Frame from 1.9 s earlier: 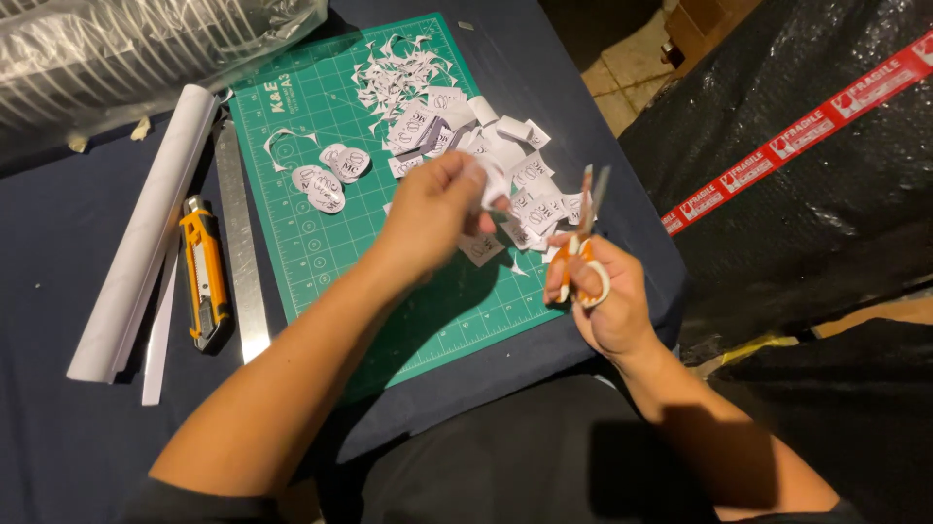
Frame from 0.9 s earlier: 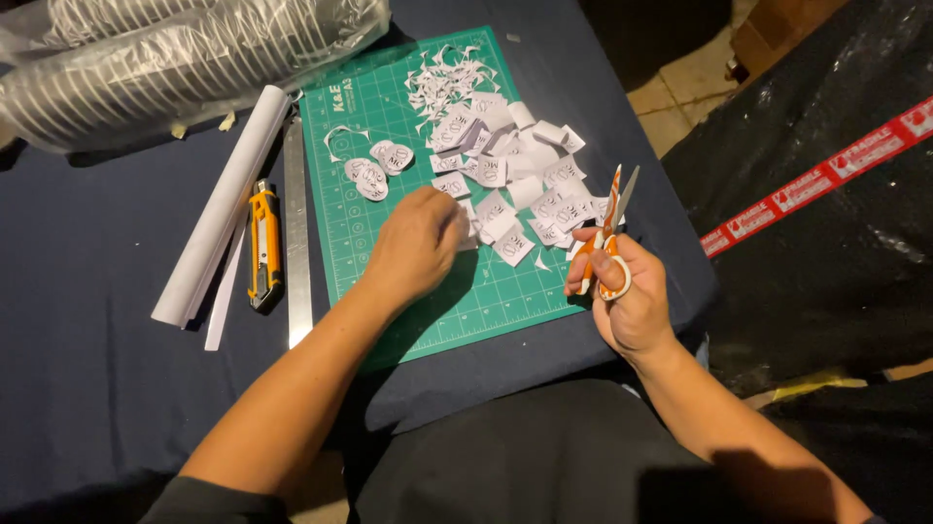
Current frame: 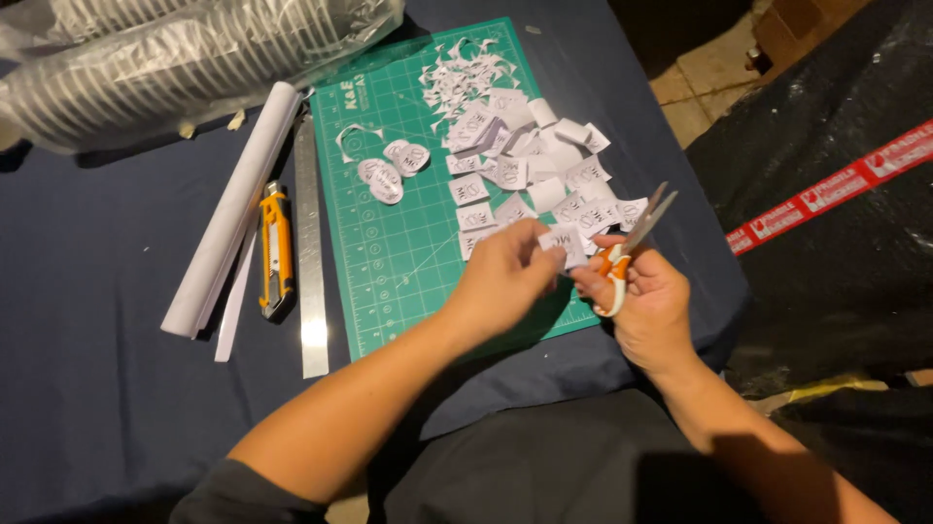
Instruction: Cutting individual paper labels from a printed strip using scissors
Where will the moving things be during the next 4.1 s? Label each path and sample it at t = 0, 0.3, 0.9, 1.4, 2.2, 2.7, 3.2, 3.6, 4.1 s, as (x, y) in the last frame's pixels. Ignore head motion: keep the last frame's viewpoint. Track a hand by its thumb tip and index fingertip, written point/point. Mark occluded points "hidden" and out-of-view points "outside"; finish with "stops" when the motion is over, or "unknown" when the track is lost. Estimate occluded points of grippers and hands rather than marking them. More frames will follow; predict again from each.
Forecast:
orange and white scissors: (621, 255) (607, 237) (558, 261) (558, 261) (551, 275) (551, 274) (547, 275) (558, 266) (574, 270)
folded printed paper label: (563, 246) (551, 248) (517, 225) (525, 238) (526, 238) (525, 238) (518, 232) (529, 245) (523, 238)
left hand: (555, 257)/(557, 255) (545, 258)/(548, 255) (526, 224)/(526, 224) (535, 237)/(532, 231) (538, 232)/(534, 245) (538, 230)/(536, 242) (530, 220)/(533, 237) (540, 245)/(536, 238) (515, 233)/(527, 213)
right hand: (578, 276)/(597, 240) (567, 253)/(587, 221) (521, 283)/(528, 253) (529, 282)/(537, 272) (529, 298)/(536, 287) (526, 296)/(532, 293) (521, 299)/(524, 292) (535, 285)/(539, 286) (570, 305)/(537, 276)

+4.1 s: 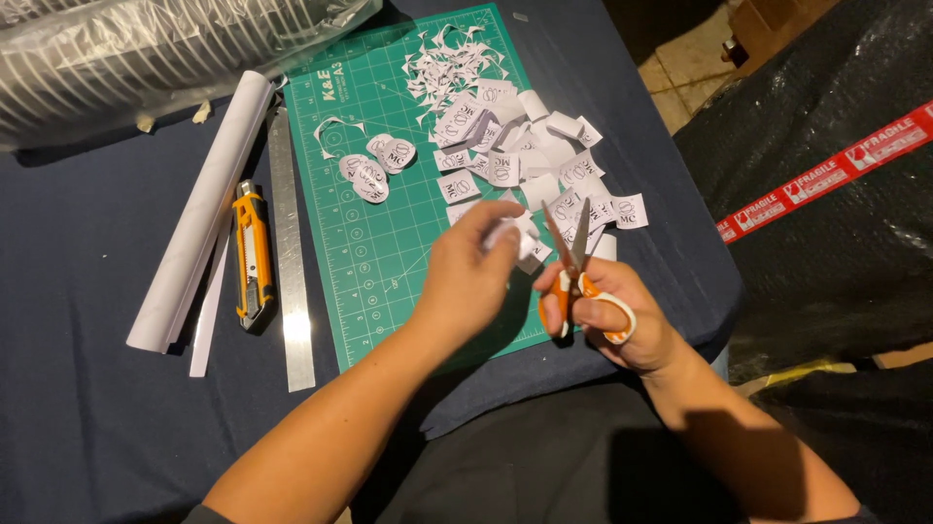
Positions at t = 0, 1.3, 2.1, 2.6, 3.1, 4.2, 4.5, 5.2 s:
orange and white scissors: (574, 274) (544, 265) (554, 261) (560, 275) (562, 275) (564, 273) (572, 276) (624, 292)
left hand: (511, 235)/(523, 213) (532, 256)/(521, 278) (539, 256)/(545, 284) (549, 265)/(549, 296) (547, 262)/(546, 300) (554, 268)/(556, 271) (562, 265)/(565, 263) (552, 262)/(547, 209)
right hand: (572, 312)/(534, 280) (559, 305)/(546, 257) (569, 272)/(574, 242) (576, 237)/(572, 258) (600, 232)/(587, 242) (709, 205)/(754, 187) (581, 284)/(579, 272) (633, 293)/(605, 300)

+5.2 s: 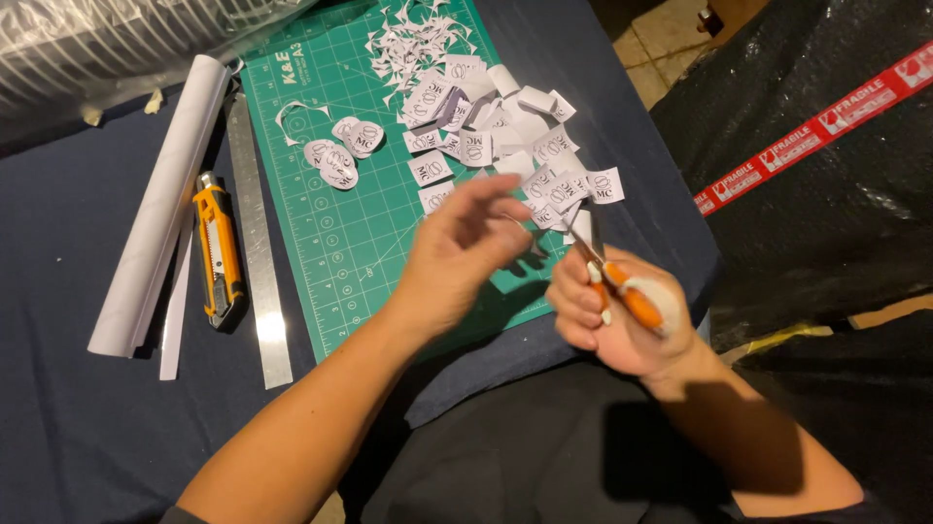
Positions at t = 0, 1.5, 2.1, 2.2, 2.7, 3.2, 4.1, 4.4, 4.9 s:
orange and white scissors: (599, 266) (540, 260) (539, 256) (541, 257) (540, 256) (538, 252) (521, 266) stops
left hand: (525, 240)/(518, 185) (535, 262)/(531, 269) (532, 253)/(527, 265) (534, 258)/(528, 268) (529, 257)/(524, 268) (529, 253)/(527, 266) (531, 260)/(529, 247) (530, 261)/(524, 251) (535, 256)/(530, 254)
right hand: (608, 267)/(580, 276) (545, 248)/(546, 251) (540, 239)/(540, 243) (546, 228)/(544, 246) (547, 228)/(546, 237) (546, 225)/(543, 242) (534, 261)/(534, 253) (535, 264)/(536, 256) (532, 273)/(535, 264)

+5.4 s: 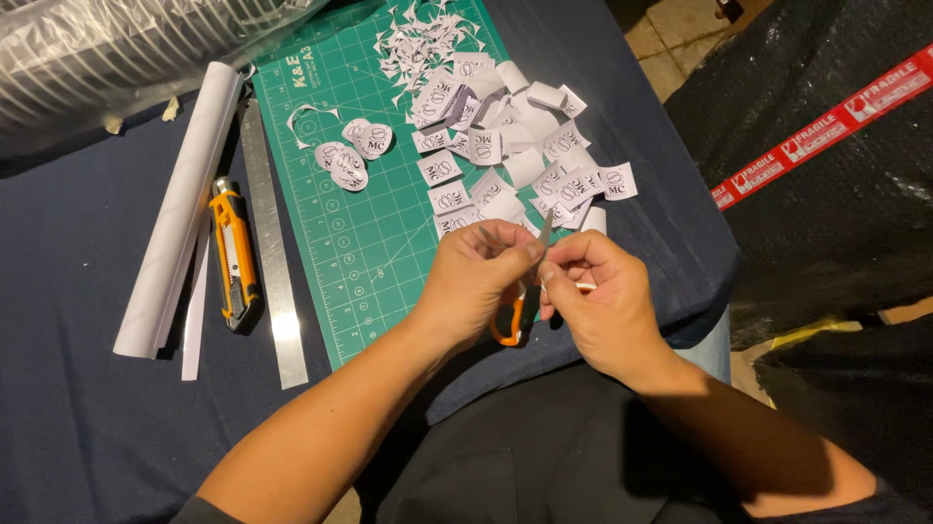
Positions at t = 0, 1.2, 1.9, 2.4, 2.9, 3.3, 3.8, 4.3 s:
orange and white scissors: (531, 271) (546, 293) (549, 294) (540, 289) (545, 292) (554, 289) (549, 290) (556, 286)
left hand: (542, 258)/(538, 253) (568, 248)/(548, 269) (564, 257)/(549, 255) (560, 238)/(527, 267) (539, 242)/(534, 264) (557, 222)/(512, 248) (550, 255)/(546, 265) (521, 206)/(501, 234)
right hand: (544, 270)/(547, 260) (551, 282)/(550, 274) (559, 283)/(552, 273) (550, 285)/(548, 277) (558, 284)/(553, 274) (562, 279)/(559, 270) stops

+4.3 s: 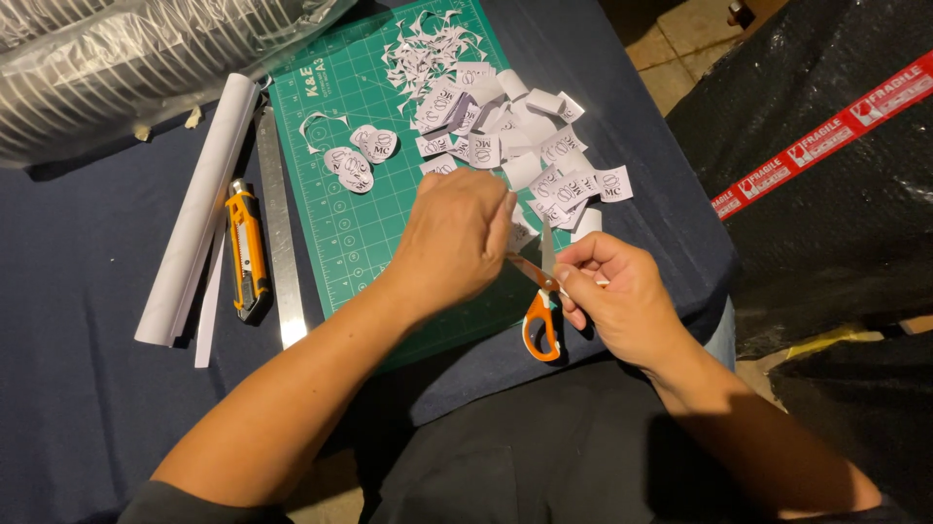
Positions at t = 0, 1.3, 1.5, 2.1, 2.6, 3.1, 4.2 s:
orange and white scissors: (548, 281) (580, 266) (578, 272) (553, 285) (560, 271) (556, 269) (547, 268)
left hand: (510, 202)/(493, 229) (519, 213)/(486, 247) (568, 251)/(549, 206) (567, 241)/(551, 263) (517, 217)/(518, 219) (545, 276)/(540, 300) (540, 273)/(522, 307)
right hand: (561, 275)/(555, 265) (595, 259)/(593, 250) (593, 263)/(591, 253) (560, 286)/(562, 288) (566, 266)/(568, 261) (558, 247)/(560, 255) (547, 250)/(544, 250)

